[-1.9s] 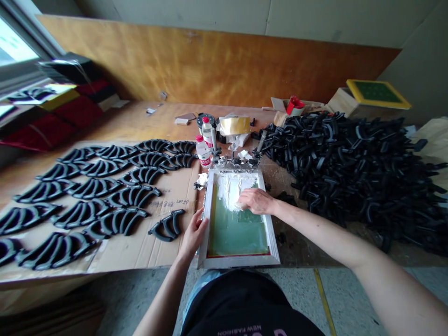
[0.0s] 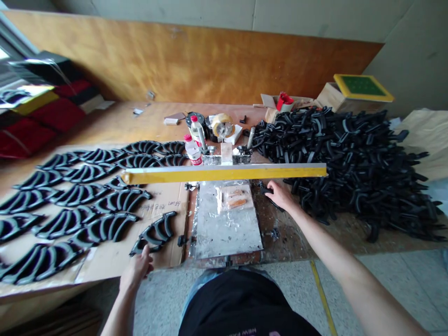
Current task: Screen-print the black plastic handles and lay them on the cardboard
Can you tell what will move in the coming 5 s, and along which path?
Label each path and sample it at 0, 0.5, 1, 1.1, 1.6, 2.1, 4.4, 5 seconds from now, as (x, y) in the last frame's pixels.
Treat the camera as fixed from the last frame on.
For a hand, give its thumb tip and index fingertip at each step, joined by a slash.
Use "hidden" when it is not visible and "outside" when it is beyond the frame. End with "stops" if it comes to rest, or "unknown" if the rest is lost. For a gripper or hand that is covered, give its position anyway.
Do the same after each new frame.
screen-printing frame with green mesh: (225, 173) (225, 173) (230, 217) (230, 217) (230, 214) (230, 217) (233, 209) (233, 214)
small wooden squeegee: (227, 153) (227, 153) (227, 153) (227, 153) (230, 198) (226, 173) (230, 162) (228, 200)
black plastic handle: (267, 189) (232, 197) hidden hidden hidden hidden (139, 255) (139, 255)
left hand: (153, 247)/(151, 260) (173, 182)/(179, 185) (187, 210)/(192, 207) (196, 217)/(193, 208) (199, 219)/(197, 213) (195, 215)/(193, 208) (179, 200)/(190, 199) (199, 219)/(196, 211)
right hand: (267, 194)/(266, 190) (227, 206)/(223, 199) unknown

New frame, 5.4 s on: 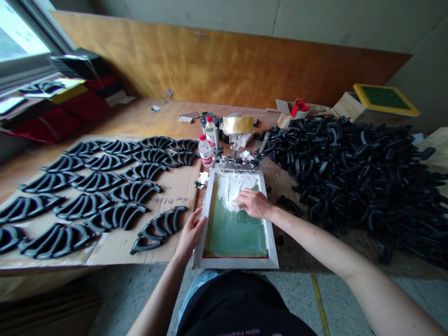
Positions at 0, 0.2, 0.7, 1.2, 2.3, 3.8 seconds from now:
screen-printing frame with green mesh: (237, 217) (237, 217) (250, 173) (268, 167) stops
small wooden squeegee: (239, 203) (238, 170) (239, 154) stops
black plastic handle: (177, 217) (177, 217) (177, 217) (177, 217) (168, 209) (177, 192)
black plastic handle: (169, 221) (169, 221) (169, 221) (169, 221) (159, 215) (170, 193)
black plastic handle: (161, 227) (161, 227) (161, 227) (161, 227) (161, 227) (170, 199)
black plastic handle: (153, 235) (153, 235) (153, 235) (153, 235) (153, 235) (163, 209)
black plastic handle: hidden hidden (241, 198) (175, 240) (140, 251) (141, 242)
left hand: (207, 216)/(203, 209) (198, 210)/(199, 204) (187, 173)/(197, 167) (172, 240)/(187, 244) (140, 246)/(150, 251) (146, 239)/(154, 247)
right hand: (238, 201)/(235, 200) (238, 177)/(235, 163) (252, 195)/(251, 192) (187, 239)/(186, 236) (167, 224)/(171, 220) (163, 213)/(166, 210)

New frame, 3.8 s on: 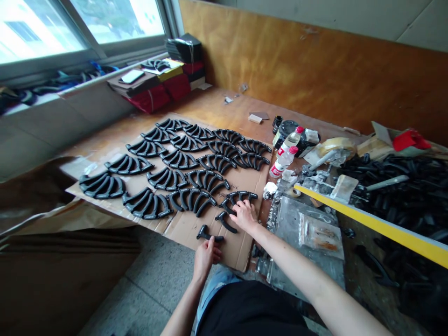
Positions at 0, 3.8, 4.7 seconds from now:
screen-printing frame with green mesh: (364, 219) (364, 219) (315, 246)
black plastic handle: (249, 197) hidden (303, 196)
black plastic handle: (242, 196) hidden (298, 195)
black plastic handle: (234, 199) hidden (294, 195)
black plastic handle: (228, 207) hidden (288, 196)
black plastic handle: (209, 236) (243, 226) hidden
left hand: (214, 235)/(219, 246) (247, 239)/(241, 227) (321, 228)/(311, 225)
right hand: (231, 214)/(233, 211) (364, 263)/(357, 254) (373, 231)/(365, 222)

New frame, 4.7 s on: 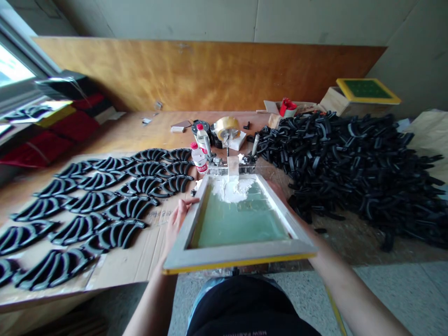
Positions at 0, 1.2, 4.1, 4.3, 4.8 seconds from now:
screen-printing frame with green mesh: (237, 215) (237, 227) (235, 220) stops
small wooden squeegee: (233, 166) (232, 172) (230, 174) (230, 174) (232, 206)
left hand: (187, 201)/(198, 202) (202, 216)/(200, 208) (188, 212)/(199, 210) (202, 223)/(200, 213) (205, 225)/(202, 216)
right hand: (264, 182)/(261, 178) (233, 177)/(229, 163) (265, 175)/(264, 172) (246, 177)/(247, 165) (238, 207)/(237, 210)

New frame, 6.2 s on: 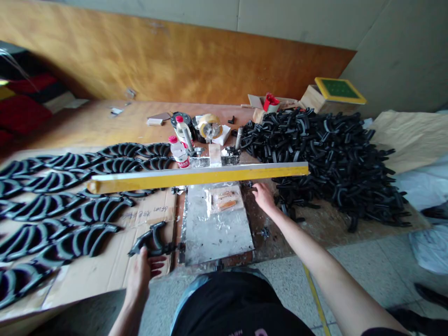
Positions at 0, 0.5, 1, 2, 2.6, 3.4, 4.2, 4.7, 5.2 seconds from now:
screen-printing frame with green mesh: (206, 175) (206, 175) (219, 212) (221, 217) (222, 172) (199, 174) (218, 184) (221, 216) (222, 216)
small wooden squeegee: (215, 154) (215, 154) (215, 154) (213, 198) (215, 155) (215, 155) (215, 155) (216, 175) (219, 196)
black plastic handle: (255, 189) (224, 199) hidden hidden (222, 199) (127, 265) stops
left hand: (150, 246)/(163, 254) (148, 219)/(151, 229) (163, 205)/(178, 204) (186, 221)/(182, 214) (156, 173)/(167, 169) (140, 261)/(144, 270) (143, 178)/(169, 173) (188, 223)/(184, 215) (187, 224)/(185, 217)
right hand: (252, 194)/(250, 191) (229, 201)/(223, 198) (249, 174)/(244, 174) (218, 201)/(216, 200) (235, 190)/(234, 182) (267, 204)/(263, 202) (217, 205)/(215, 195) (218, 178)/(218, 172) (222, 198)/(222, 199)

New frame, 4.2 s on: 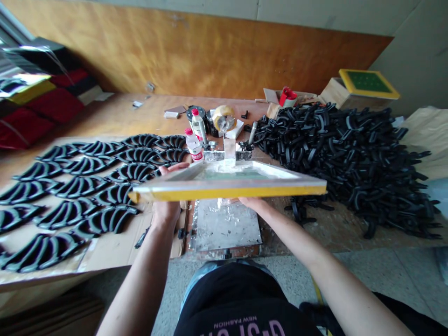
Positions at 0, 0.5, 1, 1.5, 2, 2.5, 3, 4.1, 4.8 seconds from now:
screen-printing frame with green mesh: (230, 177) (231, 209) (231, 209) (230, 209) (245, 167) (241, 157) stops
small wooden squeegee: (230, 150) (229, 168) (231, 189) (227, 167) (227, 145) stops
black plastic handle: (172, 219) (172, 219) (172, 219) (172, 219) (171, 219) (169, 220) (168, 220) (178, 216) (176, 203)
black plastic handle: (164, 227) (164, 227) (164, 227) (164, 227) (164, 227) (164, 227) (164, 227) (164, 227) (163, 207)
black plastic handle: (156, 235) (156, 235) (156, 235) (156, 235) (156, 235) (156, 235) (156, 235) (156, 235) (152, 211)
black plastic handle: (142, 239) (142, 239) (142, 239) (142, 239) (142, 239) (142, 239) (142, 239) (142, 239) (143, 218)
black plastic handle: hidden hidden hidden hidden (233, 191) (224, 193) (139, 263) (136, 253) (135, 227)
left hand: (165, 165)/(186, 162) (201, 212)/(197, 204) (199, 213)/(197, 206) (194, 208)/(194, 202) (176, 166)/(182, 158) (161, 215)/(170, 213) (139, 256)/(151, 261) (141, 253)/(148, 256) (169, 220)/(164, 215)
right hand: (228, 198)/(227, 188) (231, 172)/(231, 166) (234, 191)/(233, 192) (230, 173)/(223, 162) (248, 184)/(247, 182) (230, 196)/(232, 194) (168, 236)/(168, 232) (174, 225)/(172, 227) (170, 217)/(171, 213)

